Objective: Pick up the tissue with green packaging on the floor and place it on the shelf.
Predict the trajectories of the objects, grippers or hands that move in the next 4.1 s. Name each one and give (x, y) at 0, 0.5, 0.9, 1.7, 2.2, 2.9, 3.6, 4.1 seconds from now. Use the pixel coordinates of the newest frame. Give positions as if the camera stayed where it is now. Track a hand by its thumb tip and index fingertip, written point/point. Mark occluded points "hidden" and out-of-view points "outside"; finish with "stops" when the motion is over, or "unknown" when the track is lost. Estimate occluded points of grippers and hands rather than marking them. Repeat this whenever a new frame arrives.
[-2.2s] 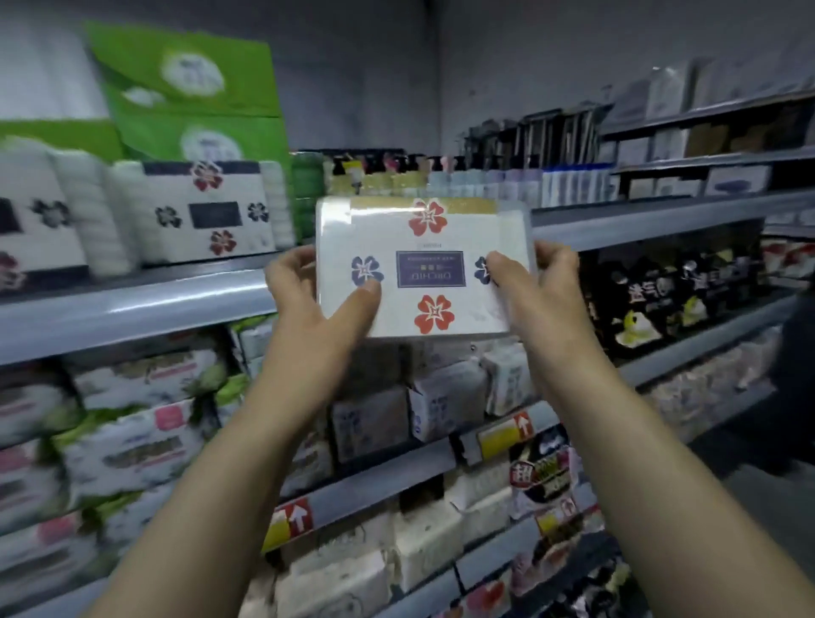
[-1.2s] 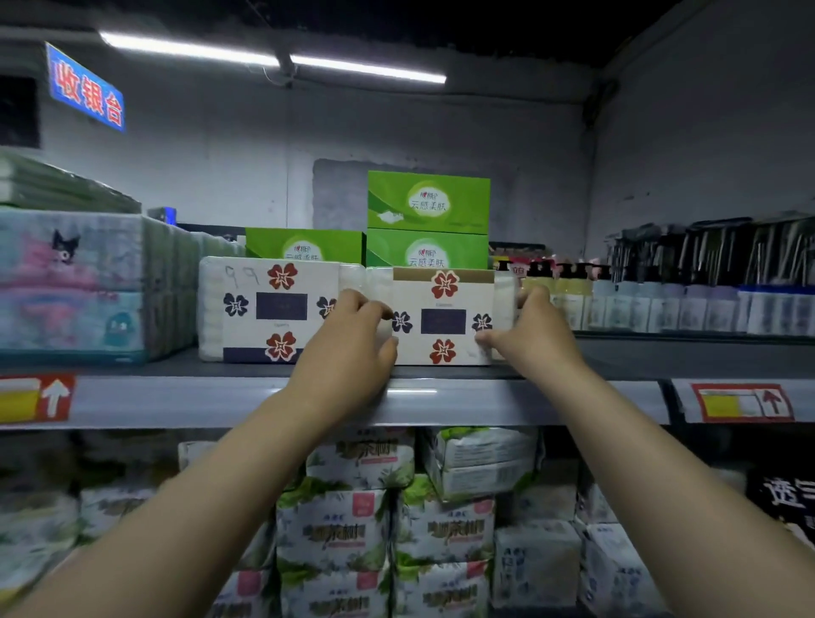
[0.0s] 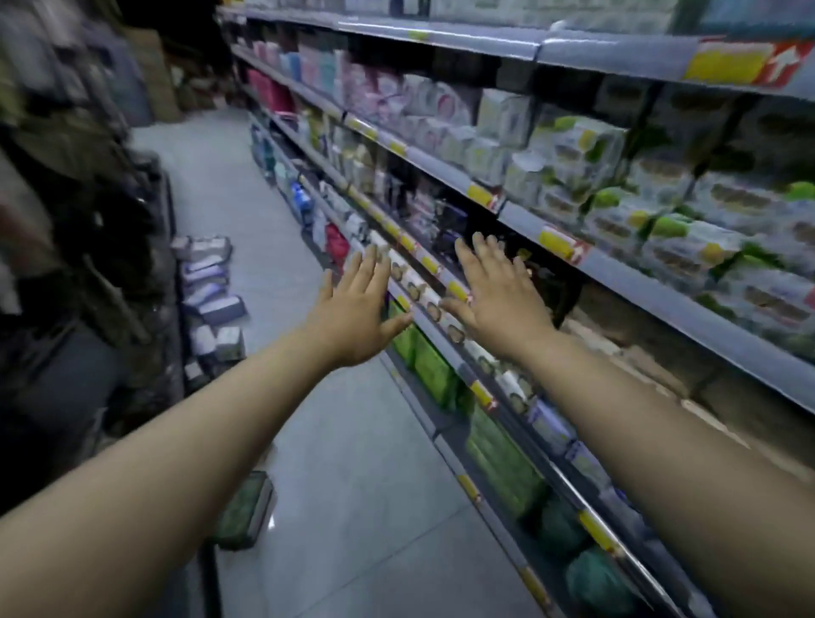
dark green tissue pack with white label: (243, 508) (243, 508) (243, 508) (243, 508) (242, 510) (192, 424) (196, 268) (226, 230)
left hand: (411, 310)/(385, 250) (199, 348)/(168, 318) (151, 376)/(114, 365) (205, 484)/(182, 508) (202, 526)/(220, 534) (152, 420)/(154, 444) (163, 285)/(164, 301) (180, 216)/(185, 229)
right hand: (438, 292)/(460, 233) (229, 333)/(243, 294) (172, 367)/(177, 341) (219, 462)/(225, 450) (229, 475)/(247, 476) (216, 393)/(224, 394) (189, 282)/(199, 284) (263, 220)/(270, 219)

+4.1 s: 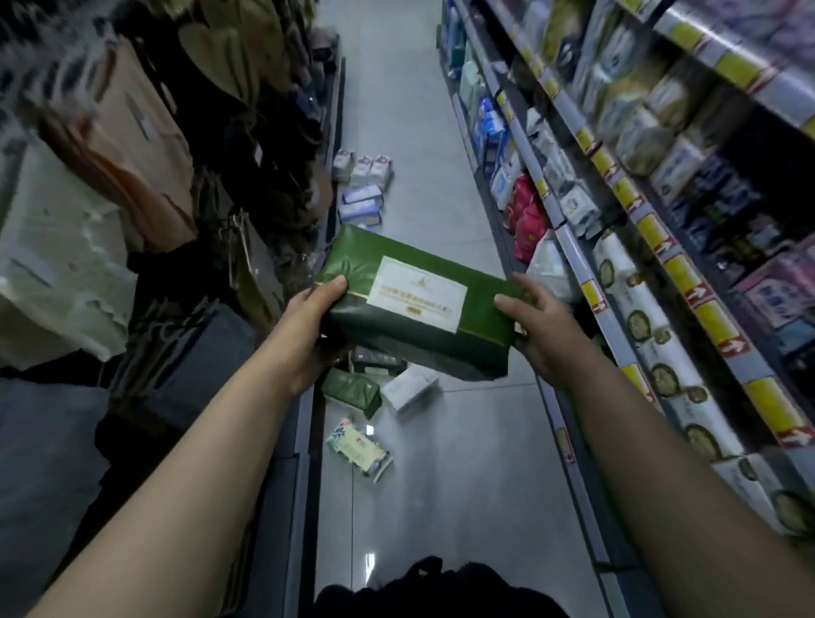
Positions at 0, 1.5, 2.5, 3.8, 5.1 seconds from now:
dark green tissue pack with white label: (418, 303) hidden outside outside hidden

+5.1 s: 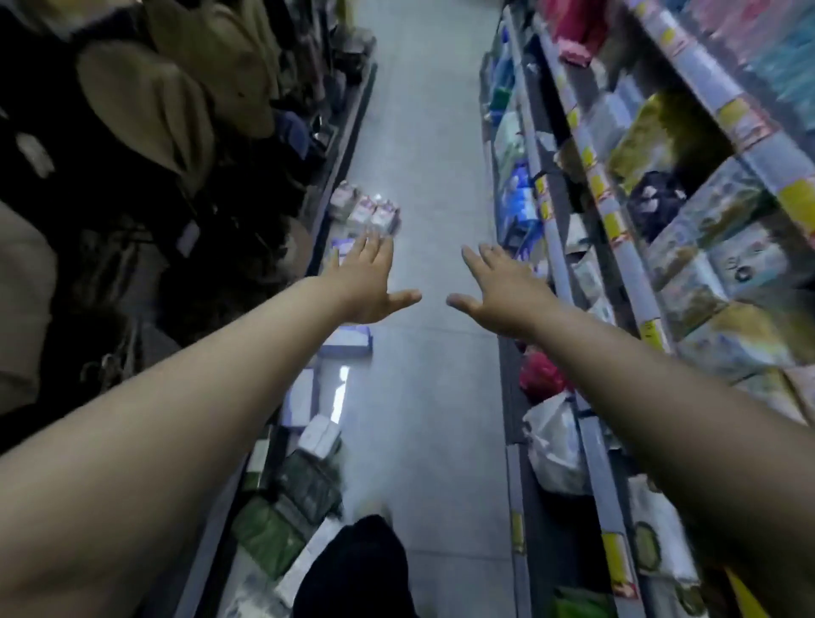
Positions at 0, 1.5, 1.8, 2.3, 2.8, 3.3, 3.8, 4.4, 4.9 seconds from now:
white tissue pack with green lettering and leaves: (318, 437) (328, 424) (339, 411) (343, 321) (375, 226) (505, 97) (599, 6) outside outside
left hand: (418, 290)/(385, 230) (324, 462)/(315, 441) (301, 415)/(307, 429) (317, 340)/(329, 346) (334, 173)/(347, 204) (447, 86)/(453, 100) outside outside outside
right hand: (448, 293)/(468, 241) (329, 423)/(350, 402) (358, 400)/(357, 406) (355, 321)/(369, 334) (404, 255)/(385, 249) (554, 101)/(552, 122) (655, 33)/(660, 41) outside outside

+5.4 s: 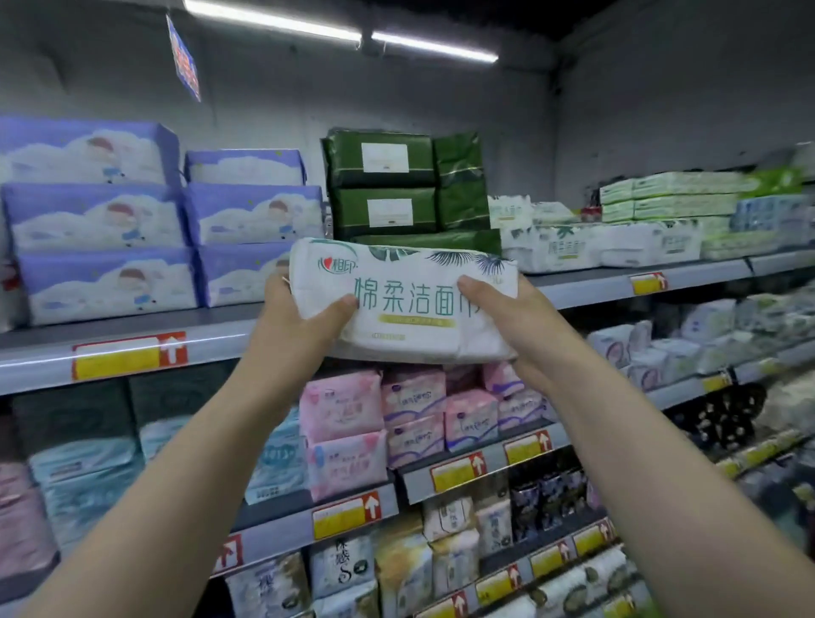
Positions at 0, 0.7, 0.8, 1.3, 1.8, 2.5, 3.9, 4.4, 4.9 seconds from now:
white tissue pack with green lettering and leaves: (405, 299) (582, 242) (585, 239) (574, 253) (584, 251) stops
left hand: (349, 291)/(313, 269) (588, 248)/(555, 218) (587, 246)/(560, 215) (581, 266)/(559, 242) (596, 262)/(570, 223) outside outside outside outside
right hand: (455, 281)/(455, 272) (635, 224)/(629, 226) (640, 217)/(634, 217) (618, 250)/(627, 234) (623, 267)/(644, 238) outside outside outside outside

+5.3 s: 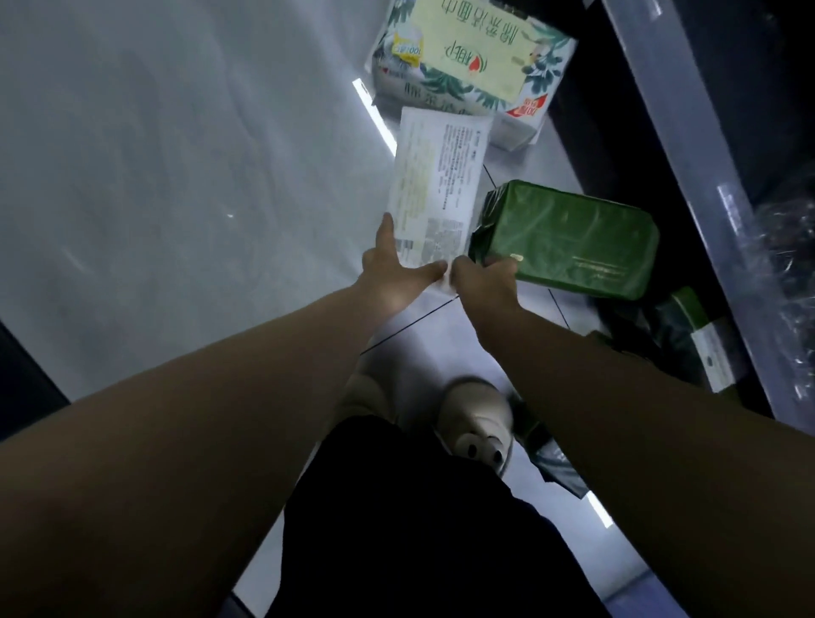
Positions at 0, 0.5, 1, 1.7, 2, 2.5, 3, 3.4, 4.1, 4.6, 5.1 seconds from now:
white tissue pack with green lettering and leaves: (437, 191) (377, 215) (188, 54) hidden hidden hidden hidden hidden hidden hidden hidden
left hand: (450, 264)/(389, 218) (367, 250)/(347, 238) (280, 157)/(265, 162) unknown
right hand: (457, 262)/(472, 263) (414, 220)/(408, 221) (192, 64)/(300, 172) unknown

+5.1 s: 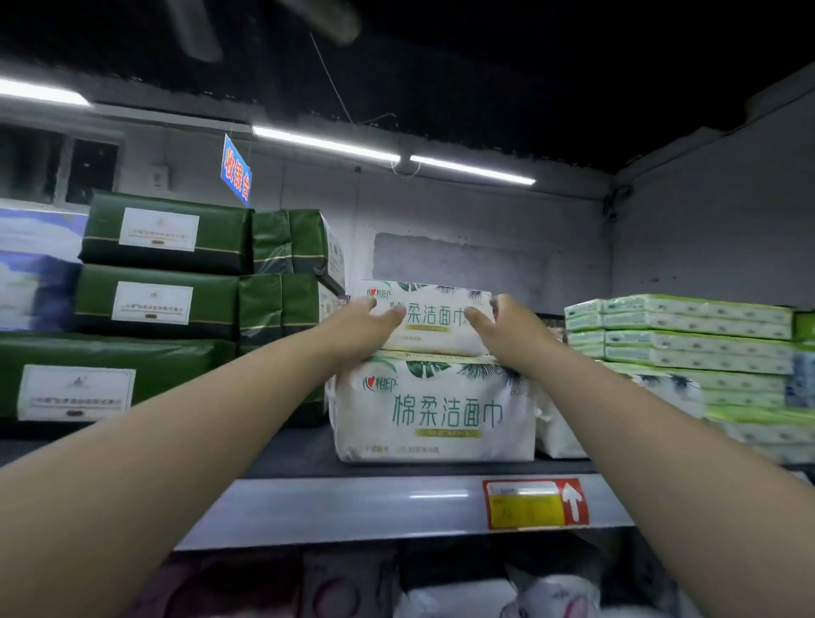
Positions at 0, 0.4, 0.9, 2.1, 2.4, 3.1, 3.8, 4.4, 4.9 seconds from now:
white tissue pack with green lettering and leaves: (427, 317) (442, 323) hidden hidden hidden hidden hidden hidden hidden
left hand: (405, 304)/(376, 296) (575, 461)/(538, 369) outside unknown
right hand: (464, 307)/(492, 299) (599, 457)/(607, 374) outside unknown

